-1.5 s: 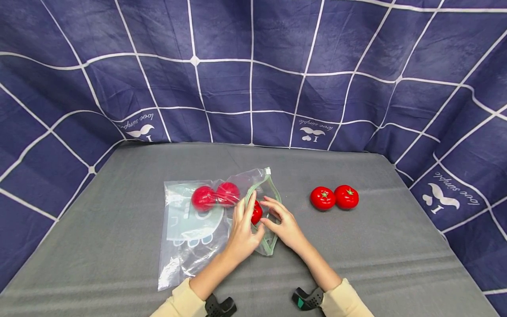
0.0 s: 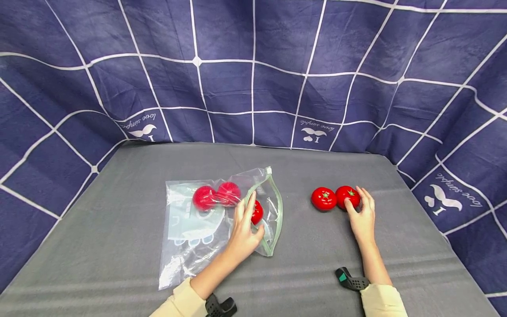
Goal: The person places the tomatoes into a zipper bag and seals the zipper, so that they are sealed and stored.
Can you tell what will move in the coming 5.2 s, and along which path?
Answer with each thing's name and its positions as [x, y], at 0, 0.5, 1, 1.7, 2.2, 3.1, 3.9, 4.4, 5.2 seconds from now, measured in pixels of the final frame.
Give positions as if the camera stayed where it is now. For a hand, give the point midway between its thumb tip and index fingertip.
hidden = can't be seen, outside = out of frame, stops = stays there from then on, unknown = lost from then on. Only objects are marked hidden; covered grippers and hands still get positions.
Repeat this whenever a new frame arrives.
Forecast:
red tomato: [348, 198] [348, 198] [348, 198] [348, 198] [347, 190] [282, 211] [276, 212] [271, 209] [260, 211]
right hand: [353, 195] [353, 196] [350, 199] [349, 198] [347, 191] [279, 217] [276, 218] [269, 215] [259, 216]

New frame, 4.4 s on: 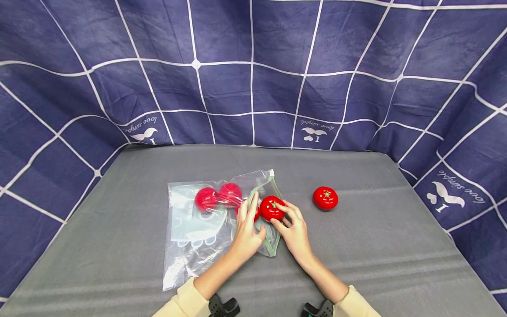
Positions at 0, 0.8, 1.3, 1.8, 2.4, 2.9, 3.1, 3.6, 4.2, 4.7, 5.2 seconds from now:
red tomato: [273, 209] [262, 213] [253, 211] stops
red tomato: [325, 198] [325, 198] [325, 198] [325, 198] [325, 198] [325, 198] [323, 198] [318, 203] [296, 202] [277, 208] [276, 211]
right hand: [271, 215] [261, 216] [270, 207] [293, 201] [323, 198] [322, 201] [321, 200] [315, 204] [293, 207] [273, 213] [281, 212]

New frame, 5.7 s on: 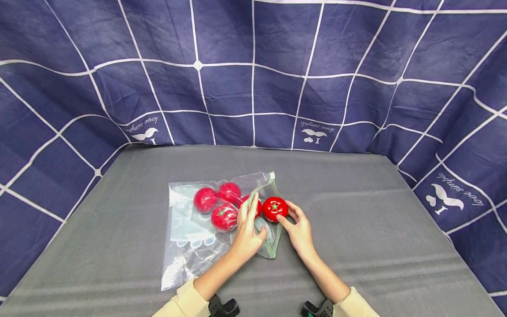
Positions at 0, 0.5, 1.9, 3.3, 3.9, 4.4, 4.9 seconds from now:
red tomato: [275, 209] [270, 210] [257, 206] [251, 209] stops
right hand: [280, 210] [275, 211] [277, 200] [279, 198] [295, 201] [282, 232] [269, 239]

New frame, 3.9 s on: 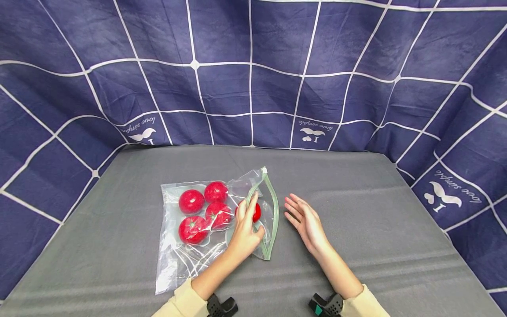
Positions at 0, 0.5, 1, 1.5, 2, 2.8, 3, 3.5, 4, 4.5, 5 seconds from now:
red tomato: [193, 230] [193, 230] [193, 230] [193, 230] [193, 230] hidden hidden hidden hidden hidden [202, 235]
left hand: [256, 212] [254, 209] [253, 207] [252, 201] [255, 200] [255, 174] [253, 166] [254, 172] [256, 176] [256, 174] [249, 171]
right hand: [293, 200] [280, 232] [268, 238] [259, 230] [260, 227] [263, 229] [264, 229] [264, 228] [270, 233] [262, 234] [271, 229]

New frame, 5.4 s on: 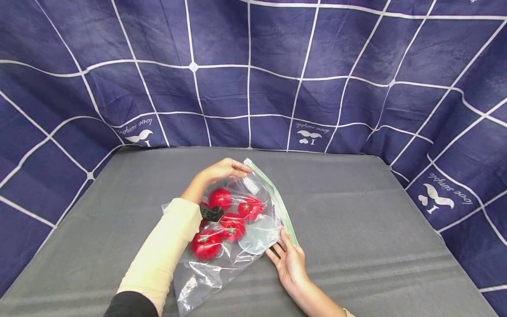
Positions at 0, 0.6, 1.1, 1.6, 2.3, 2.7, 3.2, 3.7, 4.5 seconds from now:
clear zipper bag with green seal: [227, 231] [245, 239] [253, 237] [250, 238] [251, 235] [251, 235] [251, 236] [252, 236] [241, 232]
red tomato: [206, 244] [225, 274] [253, 275] [266, 277] [267, 278] [267, 278] [267, 278] [267, 278] [265, 269]
red tomato: [231, 227] [244, 251] [262, 246] [265, 245] [265, 247] [265, 247] [265, 247] [265, 247] [258, 239]
red tomato: [250, 209] [258, 226] [264, 219] [260, 220] [256, 223] [256, 223] [256, 223] [256, 223] [244, 220]
red tomato: [199, 214] [215, 236] [227, 244] [230, 257] [230, 261] stops
red tomato: [220, 200] [232, 214] [236, 218] [228, 226] [225, 226] [225, 226] [225, 226] [225, 226] [214, 229]
left hand: [245, 175] [236, 184] [226, 187] [212, 198] [213, 177] [211, 169] [215, 168] [213, 168] [186, 169]
right hand: [279, 230] [300, 222] [301, 199] [280, 187] [292, 179] [269, 158] [216, 159] [212, 166] [252, 168]

